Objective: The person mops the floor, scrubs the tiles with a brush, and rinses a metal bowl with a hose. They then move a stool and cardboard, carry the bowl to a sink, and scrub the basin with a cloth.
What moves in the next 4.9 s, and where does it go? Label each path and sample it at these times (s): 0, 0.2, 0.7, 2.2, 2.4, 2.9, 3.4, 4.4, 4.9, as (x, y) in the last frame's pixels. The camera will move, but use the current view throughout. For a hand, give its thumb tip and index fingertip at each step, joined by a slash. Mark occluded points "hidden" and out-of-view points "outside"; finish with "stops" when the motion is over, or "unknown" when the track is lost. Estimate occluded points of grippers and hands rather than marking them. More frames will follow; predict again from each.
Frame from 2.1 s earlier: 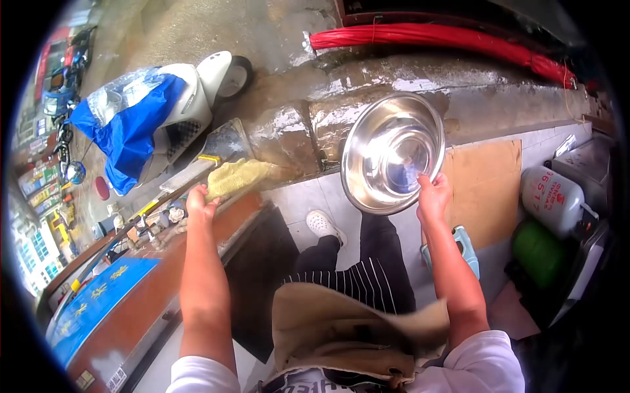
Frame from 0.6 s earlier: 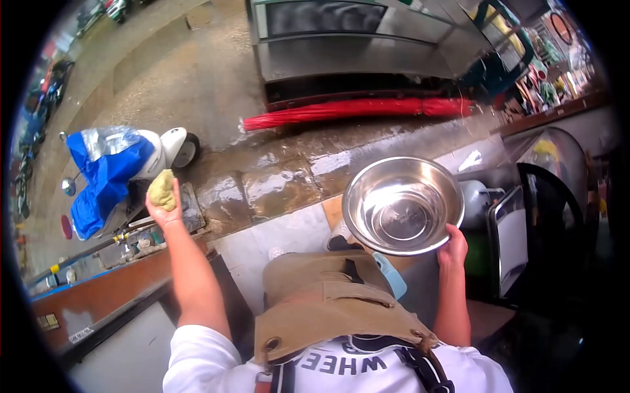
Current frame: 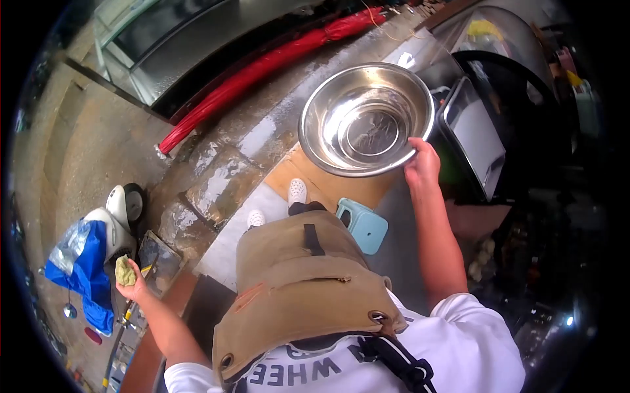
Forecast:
large stainless steel bowl: (366, 120) (358, 140) (330, 177) (212, 191) (211, 201) (198, 207) (216, 198) (192, 218) (188, 202)
yellow-green cloth: (125, 272) (122, 267) (122, 262) (169, 242) (185, 232) (177, 234) (186, 244) (164, 251) (161, 237)
light blue plastic stool: (361, 225) (361, 225) (361, 225) (361, 225) (361, 225) (359, 226) (385, 268) (382, 297) (402, 271)
left hand: (117, 276)/(118, 263) (114, 269)/(116, 258) (114, 259)/(117, 254) (166, 223)/(172, 223) (184, 214)/(189, 218) (173, 217)/(178, 222) (179, 223)/(189, 225) (149, 239)/(160, 232) (146, 223)/(157, 217)
right hand: (411, 140)/(413, 141) (405, 165)/(405, 163) (384, 196)/(383, 194) (254, 182)/(250, 185) (293, 209)/(289, 213) (363, 252)/(353, 247) (408, 275)/(398, 272) (408, 302)/(398, 298) (432, 277)/(425, 273)

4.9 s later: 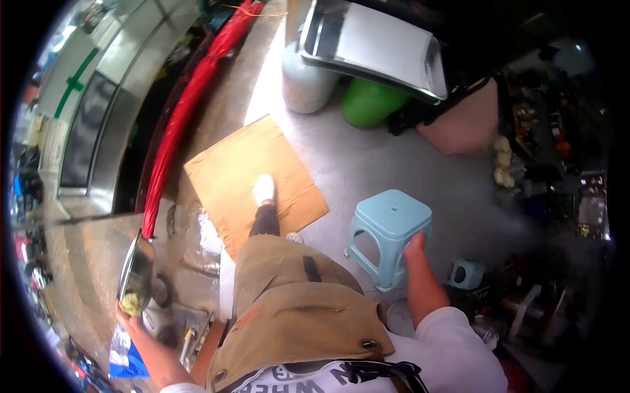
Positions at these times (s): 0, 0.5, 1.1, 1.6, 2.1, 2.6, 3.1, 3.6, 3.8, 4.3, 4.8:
large stainless steel bowl: (137, 272) (144, 222) (184, 134) (203, 113) (206, 114) (153, 201) (175, 293) (190, 300) (189, 294) (181, 306) (190, 314)
yellow-green cloth: (131, 305) (130, 240) (152, 177) (182, 121) (178, 122) (132, 229) (166, 321) (185, 328) (183, 323) (180, 337) (188, 345)
light blue plastic stool: (389, 236) (382, 194) (401, 183) (415, 163) stops
flat brown cardboard sheet: (254, 182) (254, 182) (254, 182) (254, 182) (254, 182) (254, 182) (254, 182) (262, 204) (273, 201) (284, 212) (268, 217)
left hand: (116, 298)/(122, 292) (121, 231)/(127, 228) (179, 133)/(185, 134) (183, 111)/(188, 112) (173, 112)/(182, 110) (122, 223)/(129, 216) (158, 315)/(161, 313) (173, 323)/(177, 321) (171, 320)/(176, 316) (169, 332)/(172, 329) (176, 341)/(180, 337)
right hand: (422, 228)/(413, 227) (417, 181)/(407, 177) (422, 185)/(421, 179) (412, 170)/(408, 168) (371, 257)/(370, 260) (356, 249)/(356, 251) (290, 219)/(288, 215) (295, 238)/(297, 235) (313, 247)/(316, 244) (304, 264)/(305, 264) (307, 266)/(309, 265)

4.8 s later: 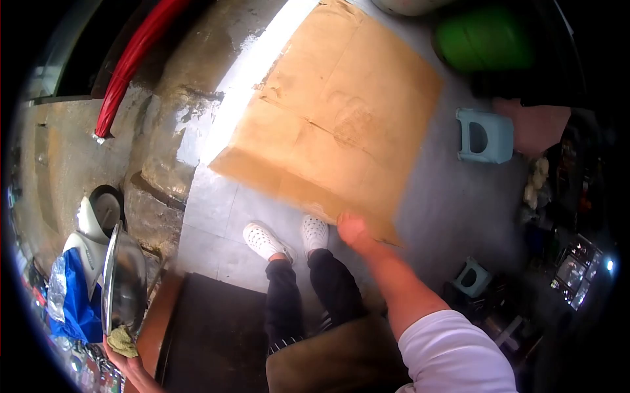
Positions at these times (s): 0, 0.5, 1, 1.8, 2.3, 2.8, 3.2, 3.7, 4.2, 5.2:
large stainless steel bowl: (125, 283) (94, 297) (86, 330) (64, 346) hidden hidden hidden hidden hidden (557, 295)
yellow-green cloth: (122, 342) (109, 351) (104, 377) (100, 391) hidden hidden hidden hidden hidden (565, 290)
flat brown cardboard sheet: (333, 118) (375, 109) (375, 109) (375, 109) (375, 109) (375, 109) (375, 109) (375, 109) (375, 109) hidden
left hand: (104, 335)/(109, 327) (90, 344)/(95, 338) (86, 375)/(87, 362) unknown
right hand: (343, 229)/(345, 228) (403, 315)/(402, 318) (426, 316)/(427, 318) (511, 269)/(506, 276) unknown

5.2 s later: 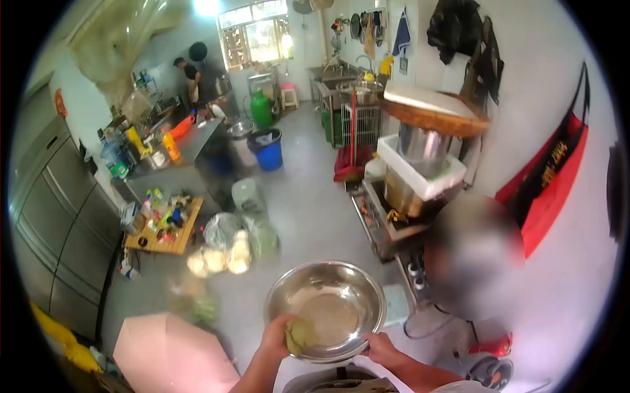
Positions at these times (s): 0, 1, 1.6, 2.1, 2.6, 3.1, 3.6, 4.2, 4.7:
large stainless steel bowl: (326, 311) (306, 101) (315, 72) (336, 59) (345, 60) (360, 68) (361, 72) (360, 85) (365, 97)
yellow-green cloth: (300, 335) (288, 103) (299, 63) (314, 65) (331, 87) hidden hidden (333, 87) (333, 87)
cream plastic bowl: hidden (356, 91) (356, 91) (356, 91) (356, 91) (356, 91) (355, 80) stops
left hand: (290, 313)/(301, 315) (285, 96)/(289, 97) (298, 60)/(300, 61) (314, 65)/(316, 66) (336, 86)/(336, 88) (345, 70)/(345, 71) (357, 74)/(359, 75) (356, 72)/(358, 74) (350, 73)/(353, 74)
right hand: (362, 336)/(359, 333) (320, 120)/(321, 122) (324, 77)/(324, 78) (338, 58)/(337, 54) (340, 59)/(341, 56) (344, 66)/(346, 68) (347, 69)/(348, 69) (355, 80)/(356, 80) (356, 91)/(358, 93)

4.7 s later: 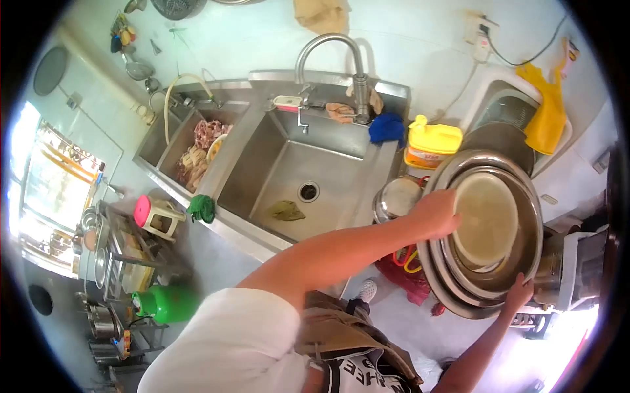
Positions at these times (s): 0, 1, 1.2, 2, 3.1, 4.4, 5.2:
large stainless steel bowl: (491, 228) (440, 202) stops
yellow-green cloth: (286, 210) (252, 212) (256, 221) (318, 248) hidden (264, 169) (266, 163)
left hand: (453, 214)/(447, 198) (207, 190)/(204, 177) (207, 189)/(205, 179) (206, 192)/(208, 184) (203, 193)/(201, 187) (209, 191)/(208, 184) (210, 193)/(209, 184)
right hand: (523, 275)/(528, 275) (249, 214)/(253, 213) (252, 218)/(259, 223) (310, 245)/(316, 246) (232, 214)/(233, 212) (268, 162)/(269, 163) (269, 158)/(273, 158)

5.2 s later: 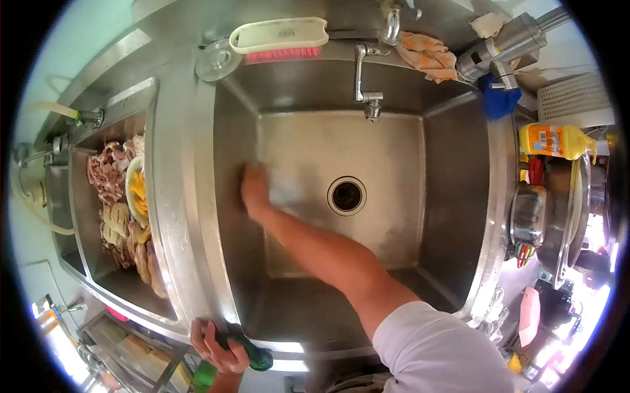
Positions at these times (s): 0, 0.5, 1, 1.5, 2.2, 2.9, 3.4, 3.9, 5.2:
yellow-green cloth: (246, 179) (271, 109) (268, 107) (403, 92) (434, 104) hidden hidden hidden hidden
left hand: (231, 341)/(210, 325) (232, 343)/(210, 325) (232, 340)/(209, 323) (228, 342)/(205, 325) (222, 341)/(206, 324) (236, 343)/(222, 326) (222, 348)/(208, 339) (218, 349)/(206, 341) (220, 333)/(210, 322)
right hand: (246, 167)/(250, 160) (273, 113)/(281, 108) (254, 89)/(246, 91) (394, 83)/(385, 79) (443, 96)/(445, 91) (420, 149)/(420, 141) (420, 175)/(416, 163) (432, 228)/(429, 216) (452, 292)/(443, 289)

